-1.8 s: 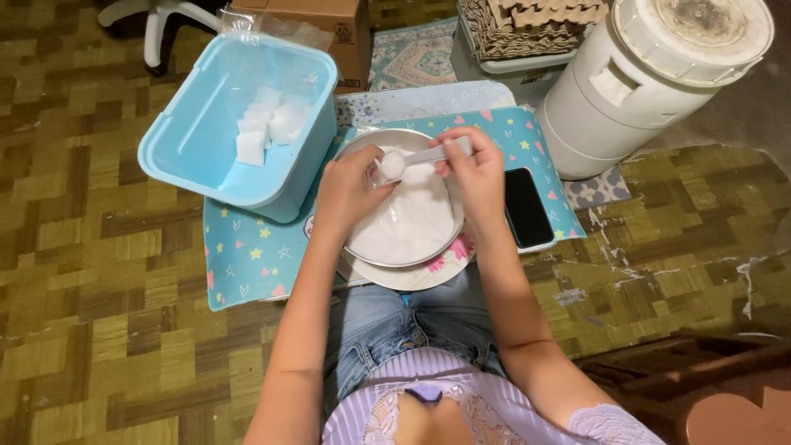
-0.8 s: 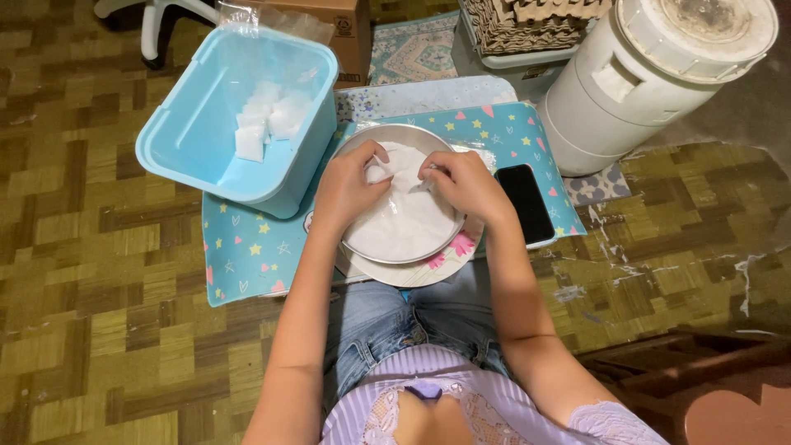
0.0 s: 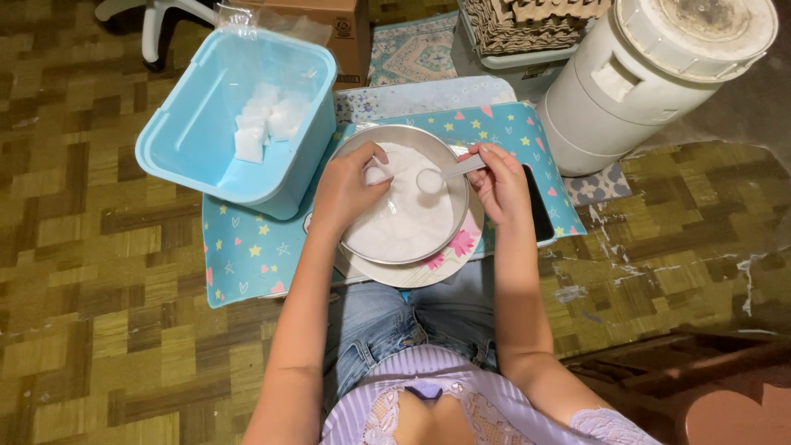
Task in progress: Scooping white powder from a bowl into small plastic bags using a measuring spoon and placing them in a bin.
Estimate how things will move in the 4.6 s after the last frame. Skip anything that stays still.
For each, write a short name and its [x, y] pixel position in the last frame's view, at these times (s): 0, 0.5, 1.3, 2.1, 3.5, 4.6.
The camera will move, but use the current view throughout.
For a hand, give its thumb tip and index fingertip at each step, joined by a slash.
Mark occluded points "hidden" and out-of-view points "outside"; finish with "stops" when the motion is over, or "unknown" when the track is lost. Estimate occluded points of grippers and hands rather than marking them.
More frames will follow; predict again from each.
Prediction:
white measuring spoon: [450, 172] [436, 151] [440, 151] [443, 178] [406, 165] [448, 179]
right hand: [482, 149]/[471, 151] [478, 128]/[471, 132] [459, 139]/[451, 139] [471, 145]/[465, 148] [424, 161]/[418, 162] [472, 143]/[465, 147]

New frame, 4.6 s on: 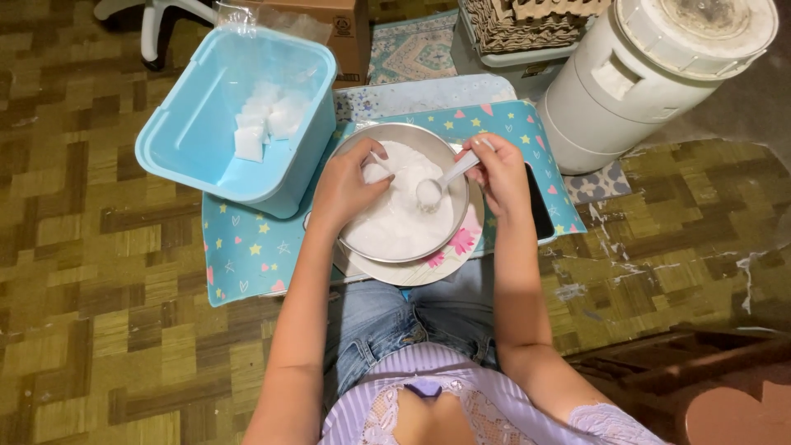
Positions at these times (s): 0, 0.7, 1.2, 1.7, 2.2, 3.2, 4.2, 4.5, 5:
white measuring spoon: [449, 177] [450, 147] [403, 164] [414, 161] [430, 184] [452, 159] [456, 166] [458, 165] [421, 145]
right hand: [472, 141]/[465, 144] [493, 123]/[487, 128] [418, 157]/[411, 161] [420, 158]/[414, 157] [435, 149]/[430, 160] [489, 133]/[478, 141] [485, 144]/[478, 151] [491, 140]/[482, 148] [459, 120]/[452, 128]

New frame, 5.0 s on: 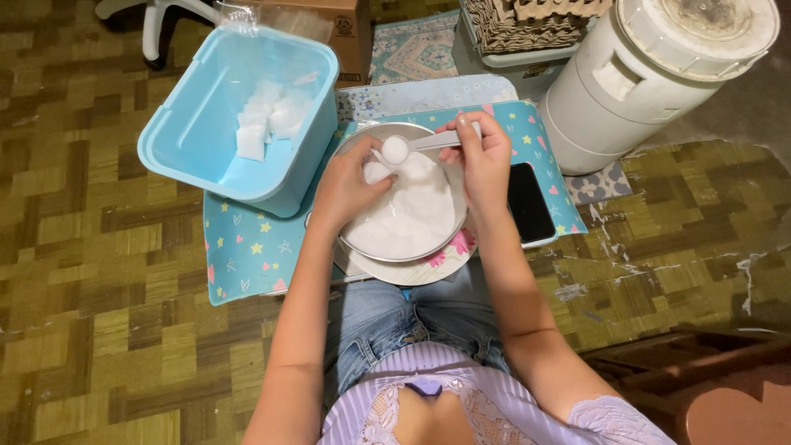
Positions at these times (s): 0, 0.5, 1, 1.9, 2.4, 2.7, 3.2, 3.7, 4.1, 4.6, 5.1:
white measuring spoon: [423, 143] [439, 143] [424, 211] stops
small clear plastic bag: [376, 172] [373, 168] [372, 166] [380, 152] [392, 145] [388, 147] [392, 163] [385, 165] [389, 161] [397, 161] [398, 162]
left hand: [391, 180]/[384, 153] [391, 176]/[379, 142] [391, 176]/[380, 142] [397, 175]/[377, 140] [402, 190]/[379, 172] [396, 176]/[377, 155] [400, 177]/[394, 153] [399, 177]/[392, 157] [393, 175]/[385, 163] [400, 179]/[394, 161] [401, 185]/[393, 162]
right hand: [462, 118]/[454, 127] [463, 140]/[450, 145] [427, 201]/[417, 195] [390, 114]/[393, 116] [481, 21]/[474, 37] [489, 47]/[484, 39] [416, 117]/[409, 119] [388, 163]/[391, 148] [389, 156]/[395, 142] [393, 152]/[399, 143] [395, 147]/[399, 140]

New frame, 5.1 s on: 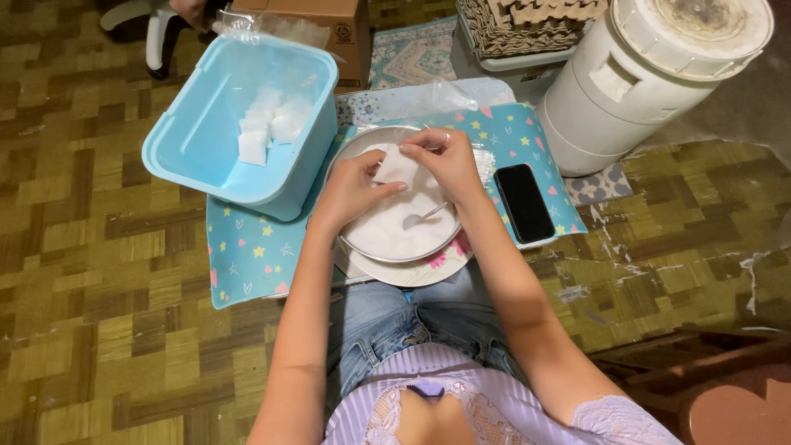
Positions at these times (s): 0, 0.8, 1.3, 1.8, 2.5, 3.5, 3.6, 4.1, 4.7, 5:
small clear plastic bag: [398, 163] [392, 166] [387, 167] [389, 170] [390, 117] [287, 109] [289, 111] [291, 122] [292, 129] [293, 131]
left hand: [401, 186]/[393, 164] [394, 182]/[386, 168] [395, 181]/[387, 173] [396, 185]/[390, 167] [395, 179]/[387, 165] [383, 171]/[383, 156] [381, 168]/[382, 154] [382, 171]/[382, 161] stops
right hand: [394, 149]/[398, 142] [390, 170]/[395, 154] [388, 170]/[393, 157] [388, 156]/[390, 151] [373, 85]/[372, 96] [270, 84]/[267, 83] [278, 82]/[274, 80] [288, 62]/[289, 68] [290, 59]/[292, 62] [298, 47]/[296, 50]

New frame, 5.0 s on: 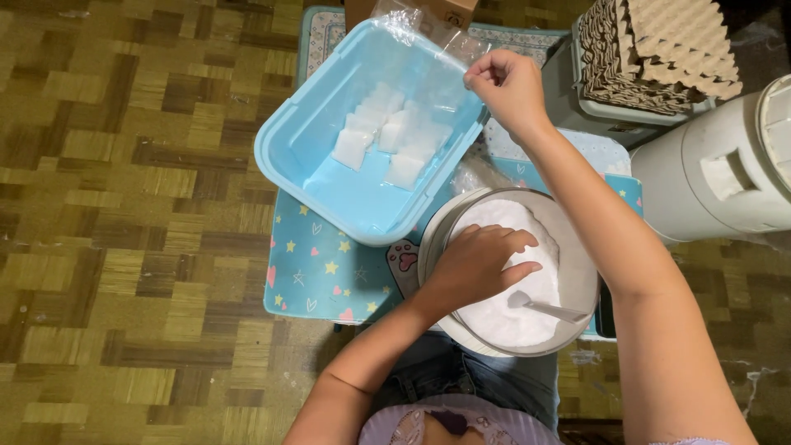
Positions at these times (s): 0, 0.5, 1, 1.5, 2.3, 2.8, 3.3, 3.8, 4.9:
small clear plastic bag: hidden hidden hidden hidden hidden hidden [579, 238] [636, 217] [543, 267]
left hand: [535, 268]/[531, 248] [534, 265]/[531, 249] [528, 250]/[537, 247] [528, 254]/[535, 246] [532, 252]/[535, 244] [538, 261]/[542, 253] [534, 264]/[537, 254] [554, 252]/[547, 245] [566, 272]/[576, 232]
right hand: [469, 78]/[467, 83] [504, 90]/[503, 79] [546, 161]/[531, 138] [536, 192]/[533, 185] [561, 217]/[556, 205] [571, 210]/[570, 215] [571, 213]/[576, 207] [645, 208]/[653, 206] [571, 246]/[576, 243]

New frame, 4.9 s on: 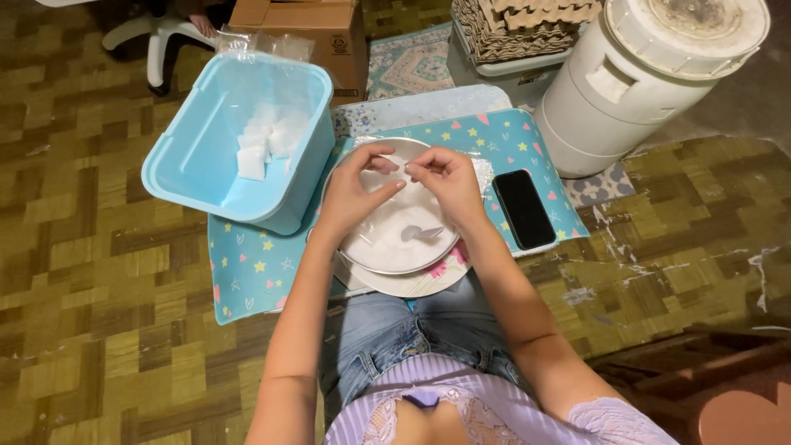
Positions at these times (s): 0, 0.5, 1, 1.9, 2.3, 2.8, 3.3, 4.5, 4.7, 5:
white measuring spoon: [421, 234] [421, 234] [421, 234] [421, 234] [421, 234] [422, 192] [411, 187] [451, 185] [454, 168] [446, 158]
left hand: [401, 187]/[394, 152] [392, 185]/[397, 165] [376, 178]/[388, 154] [387, 179]/[386, 158] [382, 175]/[387, 157] [380, 172]/[378, 152] [365, 163]/[372, 162] [368, 163]/[376, 173] [370, 165]/[381, 176] [371, 169]/[385, 177]
right hand: [407, 168]/[412, 164] [411, 159]/[403, 166] [409, 166]/[401, 161] [485, 211]/[469, 194] [421, 238]/[418, 226] [428, 178]/[431, 178] [421, 166]/[417, 173] [478, 155]/[471, 156] [490, 141]/[484, 144] [482, 132]/[476, 134]

